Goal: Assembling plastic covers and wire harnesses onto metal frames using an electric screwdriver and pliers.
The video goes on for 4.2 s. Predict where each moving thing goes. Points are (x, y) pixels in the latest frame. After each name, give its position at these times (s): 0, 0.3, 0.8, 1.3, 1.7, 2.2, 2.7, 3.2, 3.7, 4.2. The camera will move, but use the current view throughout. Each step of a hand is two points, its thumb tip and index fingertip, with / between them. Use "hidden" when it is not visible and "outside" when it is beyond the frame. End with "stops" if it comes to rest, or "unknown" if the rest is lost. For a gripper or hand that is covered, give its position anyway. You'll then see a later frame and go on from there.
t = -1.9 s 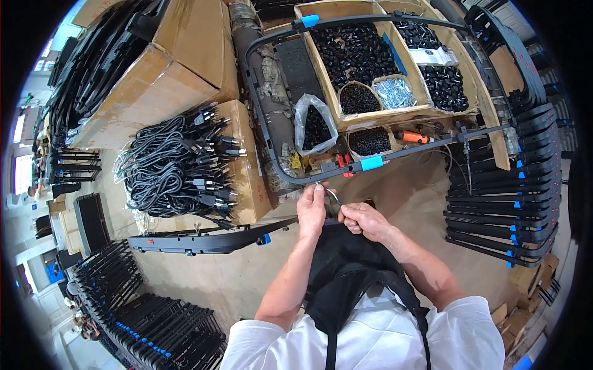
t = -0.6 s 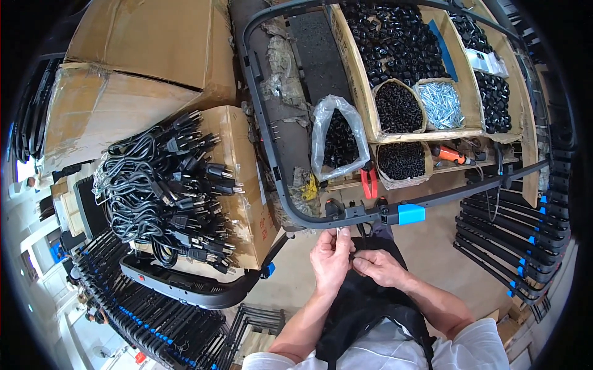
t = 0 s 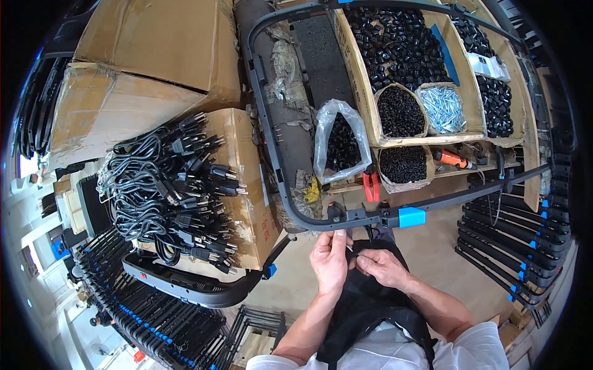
black power cord with wire leads: (353, 253) (351, 243) (344, 238) (344, 230) (338, 222) (327, 196) (329, 194) (337, 196) (337, 192) (337, 190)
small black strain relief clip: hidden hidden hidden hidden hidden hidden hidden hidden (366, 171) (344, 213)
left hand: (337, 230)/(346, 233) (329, 239)/(328, 230) (345, 261)/(348, 263) (345, 255)/(354, 251) (339, 238)/(348, 234) (339, 223)/(346, 221) (339, 223)/(346, 220) (344, 219)/(351, 218) (343, 216)/(349, 216) (339, 213)/(343, 213)
right hand: (358, 261)/(354, 268) (353, 253)/(347, 261) (350, 238)/(365, 241) (352, 143)/(354, 157) (323, 115)/(321, 129) (301, 166)/(313, 168) (347, 140)/(345, 140) (342, 160)/(344, 151) (368, 181)/(365, 161) (349, 209)/(343, 209)

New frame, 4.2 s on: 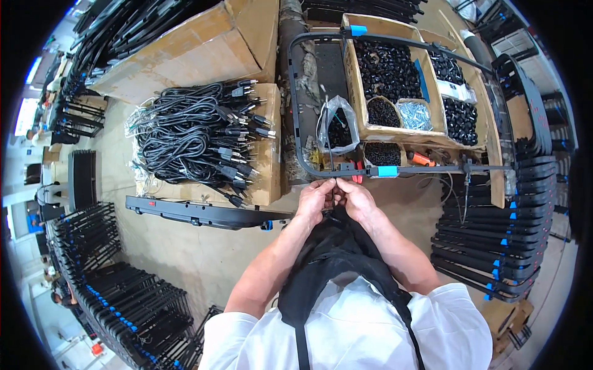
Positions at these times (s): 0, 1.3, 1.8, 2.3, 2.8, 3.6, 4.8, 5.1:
black power cord with wire leads: (332, 163) (320, 192) (321, 192) (331, 184) (331, 183) (328, 181) (317, 199) (317, 199)
small black strain relief clip: (335, 184) (326, 187) (324, 188) (329, 190) hidden hidden hidden hidden
red-handled pliers: (357, 171) (357, 171) (357, 171) (357, 171) (356, 190) (341, 215) (332, 206) (332, 205)
left hand: (332, 180)/(334, 183) (330, 190)/(333, 189) (329, 191)/(332, 192) (327, 196)/(330, 195) (330, 195)/(334, 196) (324, 190)/(327, 190) (335, 148)/(324, 150) (332, 146)/(322, 149)
right hand: (339, 180)/(335, 181) (335, 185)/(330, 179) (332, 189)/(328, 185) (351, 198)/(360, 183) (351, 204)/(352, 209) (347, 232)/(350, 199) (329, 219)/(337, 189) (329, 219)/(338, 187)

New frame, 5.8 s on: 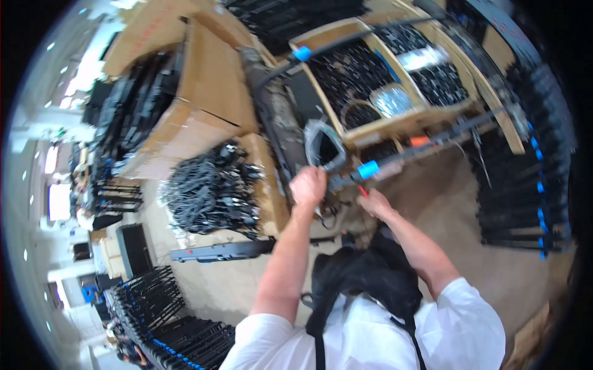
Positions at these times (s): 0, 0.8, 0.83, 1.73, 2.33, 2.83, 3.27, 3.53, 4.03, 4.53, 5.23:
black vented plastic cover: hidden (112, 106) (112, 106) (193, 78) (312, 115) (303, 127) (296, 127) stops
handful of black screws: hidden hidden hidden hidden hidden hidden hidden hidden (384, 164) (391, 162) (385, 140)
orange power screwdriver: (420, 142) (420, 142) (420, 142) (420, 142) (420, 142) (420, 142) (420, 142) (420, 142) (435, 138) (466, 156) (455, 93)
left hand: (323, 168)/(318, 177) (120, 119)/(94, 127) (121, 117)/(94, 123) (161, 146)/(138, 100) (260, 134)/(243, 126) (316, 177)/(297, 171) (391, 153)/(395, 150) (386, 169)/(395, 169) (386, 169)/(387, 169) (395, 153)/(397, 159) (377, 122)/(387, 127)
right hand: (362, 203)/(366, 205) (377, 188)/(378, 187) (379, 191)/(380, 189) (280, 43)/outside (321, 112)/(322, 120) (320, 131)/(327, 129) (440, 177)/(434, 186) (428, 174)/(424, 179) (425, 142)/(424, 145) (454, 162)/(452, 157) (440, 114)/(440, 89)

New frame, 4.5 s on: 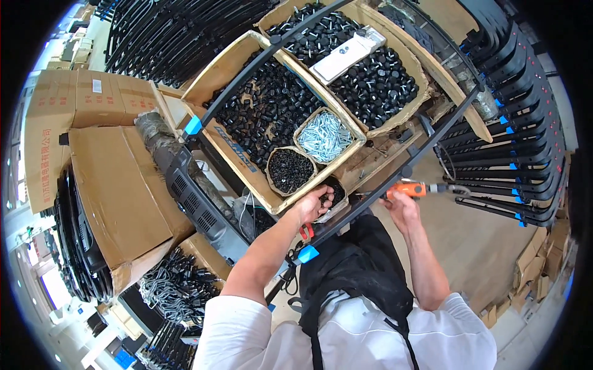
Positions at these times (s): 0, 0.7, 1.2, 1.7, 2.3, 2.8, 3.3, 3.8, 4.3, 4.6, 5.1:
handful of black screws: (324, 198) (306, 215) (275, 241) (248, 247) hidden hidden hidden hidden (261, 272) (299, 273) (319, 271)
orange power screwdriver: (409, 190) (381, 213) (279, 265) (188, 278) (164, 270) (164, 265) (169, 269) (171, 267) (184, 298) (260, 310) (307, 311)
left hand: (326, 186)/(330, 192) (291, 199)/(303, 197) (254, 233)/(264, 226) (231, 242)/(237, 233) (242, 255)/(232, 253) (241, 251)/(232, 249) (241, 250)/(233, 248) (240, 250)/(233, 247) (249, 269)/(248, 262) (282, 266)/(288, 258) (306, 264)/(314, 262)
right hand: (396, 190)/(393, 176) (364, 207)/(361, 166) (290, 246)/(271, 217) (214, 257)/(194, 231) (187, 253)/(172, 233) (188, 250)/(173, 231) (193, 254)/(182, 244) (194, 251)/(184, 243) (204, 271)/(182, 252) (277, 279)/(253, 255) (319, 284)/(301, 259)

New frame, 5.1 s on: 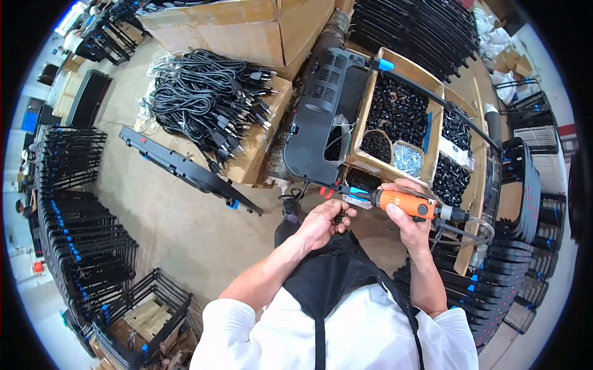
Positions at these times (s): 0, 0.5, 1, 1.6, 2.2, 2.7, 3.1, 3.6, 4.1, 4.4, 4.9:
handful of black screws: (339, 217) (331, 219) (331, 212) (334, 217) (324, 218) (318, 211) (313, 202) (311, 203) (320, 207) (316, 213) (306, 214)
orange power screwdriver: (407, 204) (398, 209) (384, 217) (375, 203) (361, 194) (369, 191) (356, 190) (357, 185) (353, 194) (339, 187) (330, 186)
left hand: (338, 202)/(346, 207) (337, 200)/(346, 201) (331, 192)/(338, 196) (335, 200)/(344, 205) (328, 200)/(335, 202) (320, 193)/(327, 194) (307, 182)/(319, 188) (313, 183)/(324, 188) (315, 183)/(330, 188) (315, 194)/(324, 203) (309, 196)/(318, 199)
right hand: (389, 209)/(398, 182) (380, 210)/(391, 186) (365, 218)/(378, 195) (355, 204)/(364, 181) (342, 199)/(343, 181) (347, 198)/(353, 171) (336, 199)/(343, 171) (336, 193)/(344, 166) (333, 196)/(341, 171) (321, 191)/(325, 170) (314, 192)/(315, 174)

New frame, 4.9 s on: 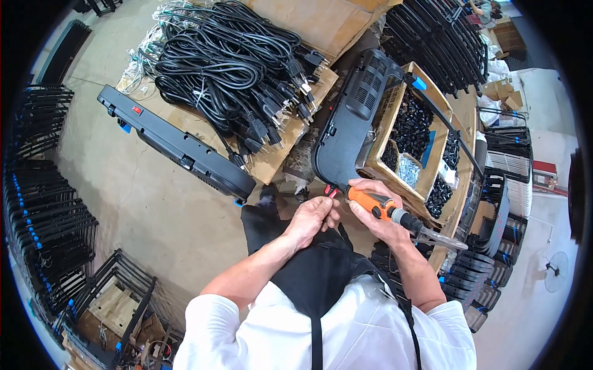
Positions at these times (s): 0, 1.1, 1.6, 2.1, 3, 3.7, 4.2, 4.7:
handful of black screws: (325, 219) (330, 181) (332, 174) (331, 190) (366, 140) (407, 100) (398, 116) (394, 110)
orange power screwdriver: (372, 203) (393, 179) (382, 168) (365, 154) (436, 130) (455, 85) (435, 65) (426, 62)
left hand: (331, 201)/(338, 205) (325, 158)/(338, 162) (326, 151)/(341, 156) (334, 168)/(340, 174) (362, 120)/(371, 123) (402, 85)/(409, 89) (396, 100)/(400, 103) (392, 93)/(398, 97)
right hand: (354, 206)/(357, 188) (371, 184)/(379, 155) (361, 173)/(368, 145) (343, 158)/(345, 140) (420, 135)/(423, 111) (444, 83)/(445, 71) (423, 66)/(422, 55) (418, 67)/(417, 59)

